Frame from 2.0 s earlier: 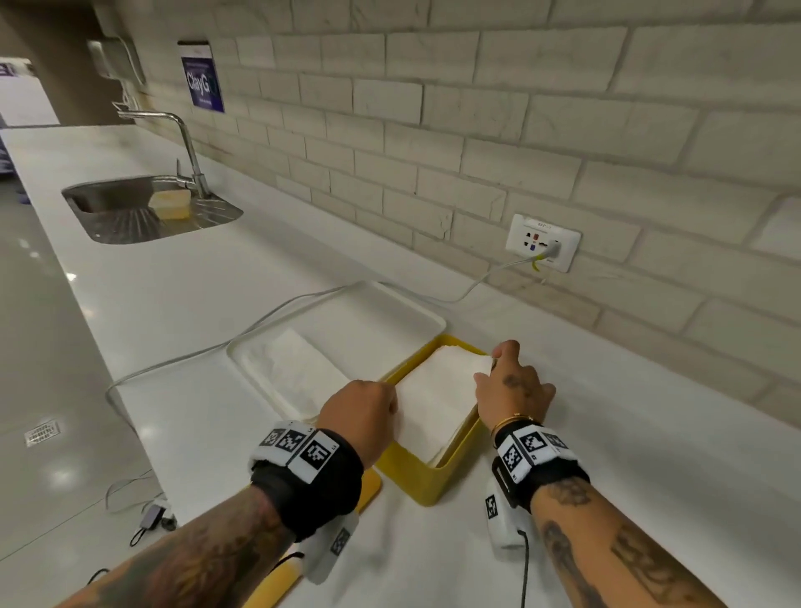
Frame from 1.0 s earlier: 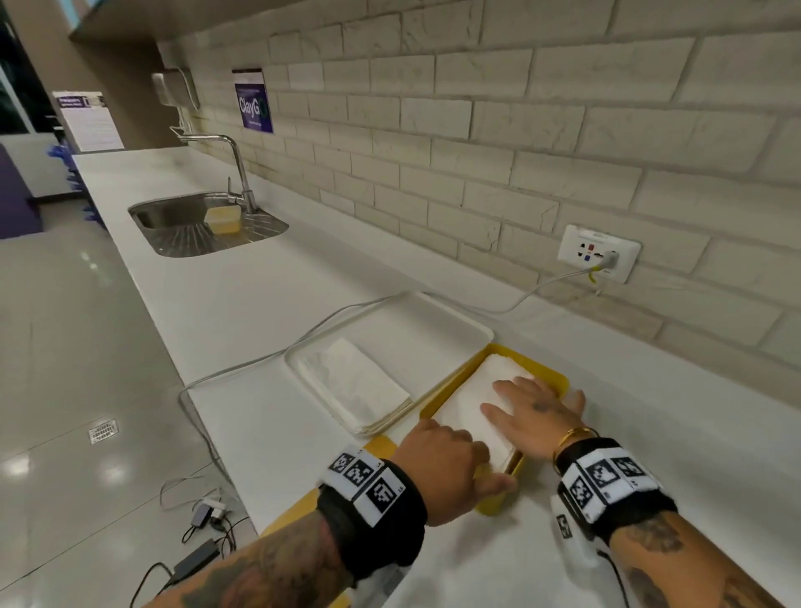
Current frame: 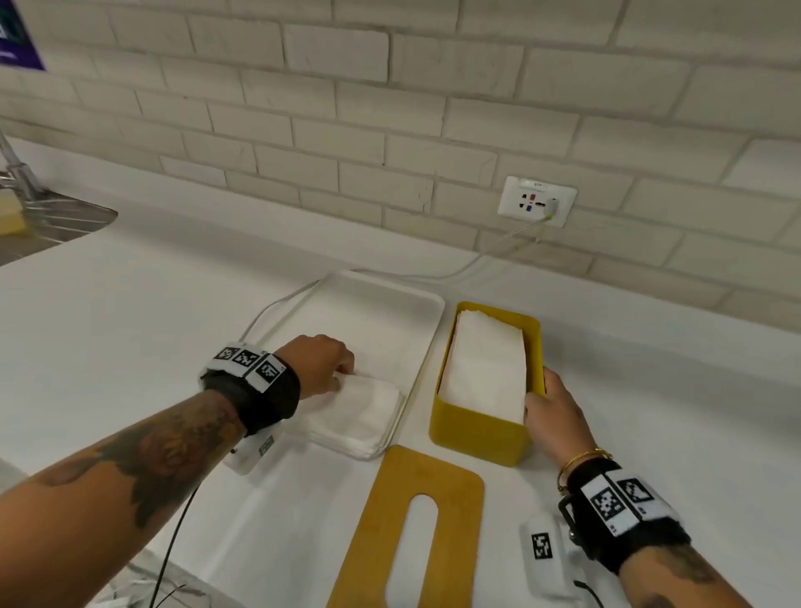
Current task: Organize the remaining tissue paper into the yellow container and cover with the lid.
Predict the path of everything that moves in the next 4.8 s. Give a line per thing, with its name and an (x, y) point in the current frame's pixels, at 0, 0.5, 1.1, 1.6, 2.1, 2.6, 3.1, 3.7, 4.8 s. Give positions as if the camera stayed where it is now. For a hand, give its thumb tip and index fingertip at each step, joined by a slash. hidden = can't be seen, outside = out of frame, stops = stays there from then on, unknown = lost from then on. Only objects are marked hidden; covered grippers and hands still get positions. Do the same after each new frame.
white tissue stack: (348, 406) (365, 346) (479, 281) (486, 328) (485, 331) (491, 353) (487, 350) (484, 364) (483, 362)
white tissue stack: hidden (311, 375) (311, 375) (311, 375) (311, 375) (311, 375) (311, 375) hidden (362, 367)
left hand: (338, 381)/(347, 373) (360, 334)/(369, 319) (453, 290)/(450, 228) (457, 318)/(474, 258) (479, 305)/(464, 257) (481, 365)/(480, 339) (472, 413)/(454, 411) (461, 350)/(453, 352) (366, 375)/(370, 355)
right hand: (532, 396)/(527, 367) (514, 349)/(530, 325) (531, 292)/(502, 308) (502, 310)/(503, 294) (497, 324)/(507, 297) (515, 348)/(530, 315) (481, 359)/(467, 353) (480, 349)/(480, 330) (512, 345)/(521, 325)

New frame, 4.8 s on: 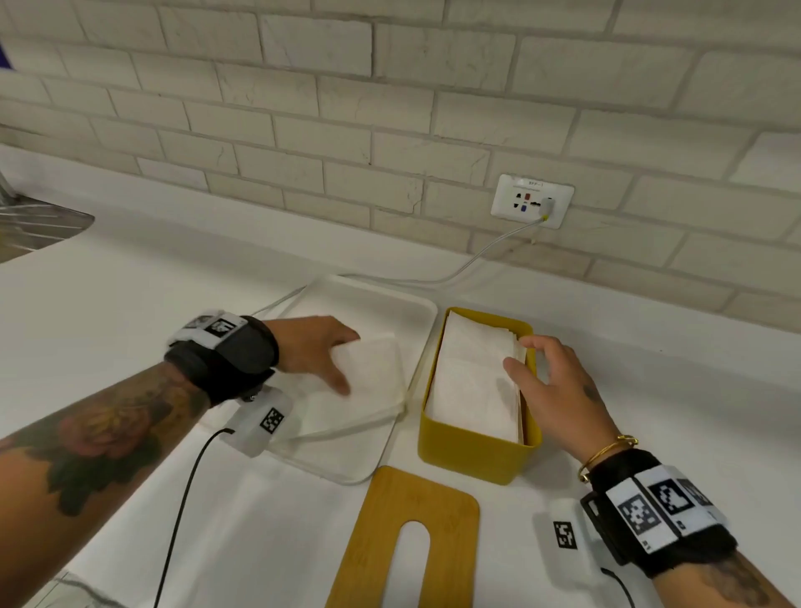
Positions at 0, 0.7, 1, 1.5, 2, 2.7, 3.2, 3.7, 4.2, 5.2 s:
yellow container: (481, 396) (473, 451) (473, 451) (473, 451) (473, 451) (516, 400) (546, 454) (661, 532) (687, 547) (670, 534)
white tissue stack: (344, 389) (469, 352) (480, 369) (491, 362) (490, 367) (514, 376) (570, 435) (705, 517) (731, 536) (682, 516)
left hand: (351, 394)/(355, 370) (475, 282)/(451, 277) (491, 319)/(468, 290) (461, 374)/(464, 363) (475, 394)/(467, 380) (418, 374)/(455, 378) (528, 465)/(537, 428) (640, 537)/(624, 509) (654, 540)/(658, 546) (591, 471)/(591, 466)
right hand: (508, 358)/(518, 336) (487, 334)/(489, 313) (492, 339)/(491, 311) (516, 326)/(519, 308) (525, 323)/(518, 309) (584, 408)/(547, 395) (603, 498)/(574, 494) (746, 578)/(716, 574) (752, 571)/(733, 539) (718, 493)/(709, 489)

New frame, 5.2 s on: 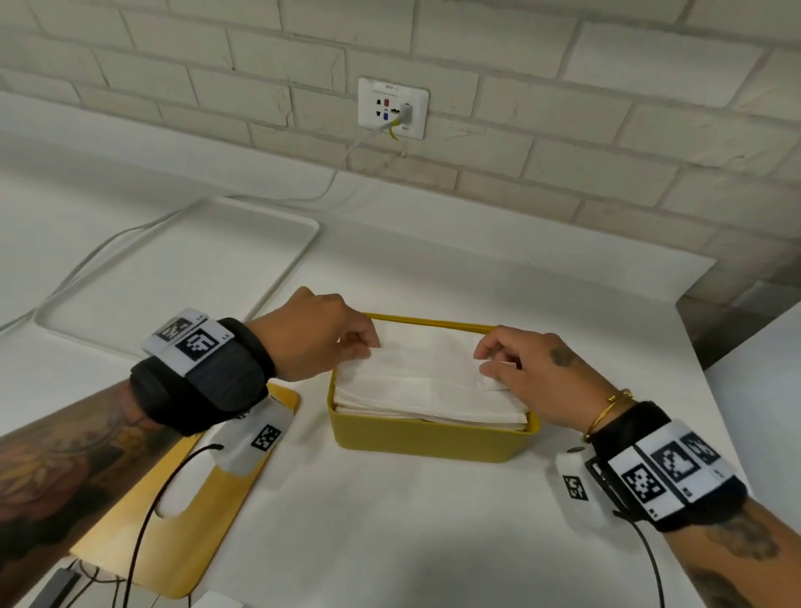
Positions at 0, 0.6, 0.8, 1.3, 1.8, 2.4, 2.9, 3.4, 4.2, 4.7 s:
slotted wooden lid: (190, 486) (190, 486) (190, 486) (202, 468) (196, 401) (417, 361) (441, 356) (440, 359) (434, 367) (432, 366)
white tissue stack: (428, 372) (425, 374) (423, 372) (426, 375) (436, 362) (436, 362) (436, 362) (446, 355) (442, 359) (434, 354)
left hand: (372, 344)/(381, 343) (361, 379)/(381, 383) (333, 361)/(362, 349) (258, 507)/(211, 384) (236, 466)/(219, 310) (391, 421)/(437, 325) (424, 408)/(462, 321) (426, 342)/(422, 353) (435, 350)/(426, 354) (411, 334)/(423, 339)
right hand: (483, 360)/(477, 357) (474, 381)/(459, 394) (493, 384)/(474, 390) (480, 399)/(470, 382) (495, 385)/(485, 340) (500, 378)/(517, 320) (502, 373)/(540, 306) (511, 374)/(545, 306) (465, 394)/(449, 313) (460, 349)/(468, 354)

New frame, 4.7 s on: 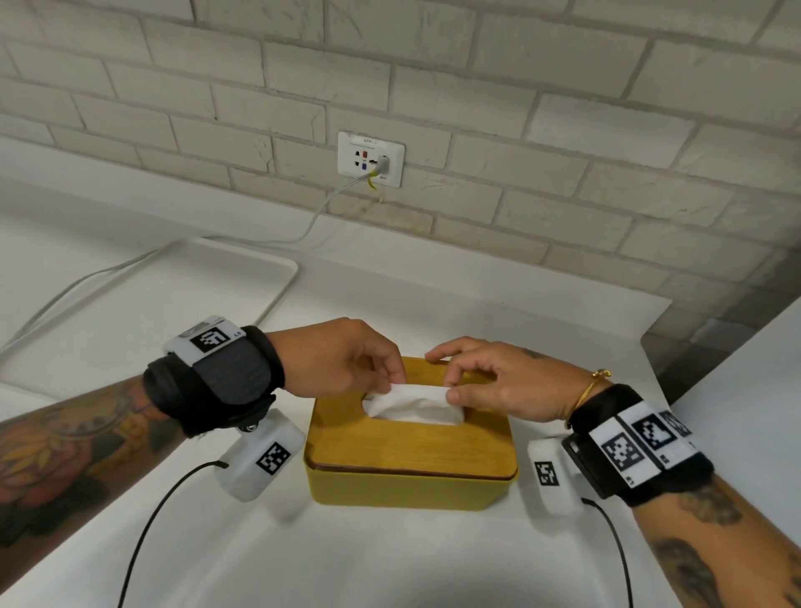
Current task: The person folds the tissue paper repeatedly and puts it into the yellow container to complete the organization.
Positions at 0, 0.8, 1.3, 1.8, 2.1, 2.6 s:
yellow container: (411, 454) (408, 461) (373, 358) (322, 361) (326, 324) (327, 317)
slotted wooden lid: (412, 416) (410, 426) (381, 323) (328, 329) (330, 295) (332, 287)
white tissue stack: (414, 404) (412, 419) (386, 322) (331, 323) (333, 289) (336, 281)
left hand: (391, 384)/(403, 389) (347, 497)/(394, 374) (342, 370)/(320, 311) (294, 366)/(295, 321) (286, 354)/(291, 322) (288, 328)/(296, 310)
right hand: (439, 398)/(447, 404) (469, 501)/(461, 363) (371, 376)/(438, 331) (344, 397)/(365, 393) (349, 352)/(370, 356) (353, 341)/(368, 341)

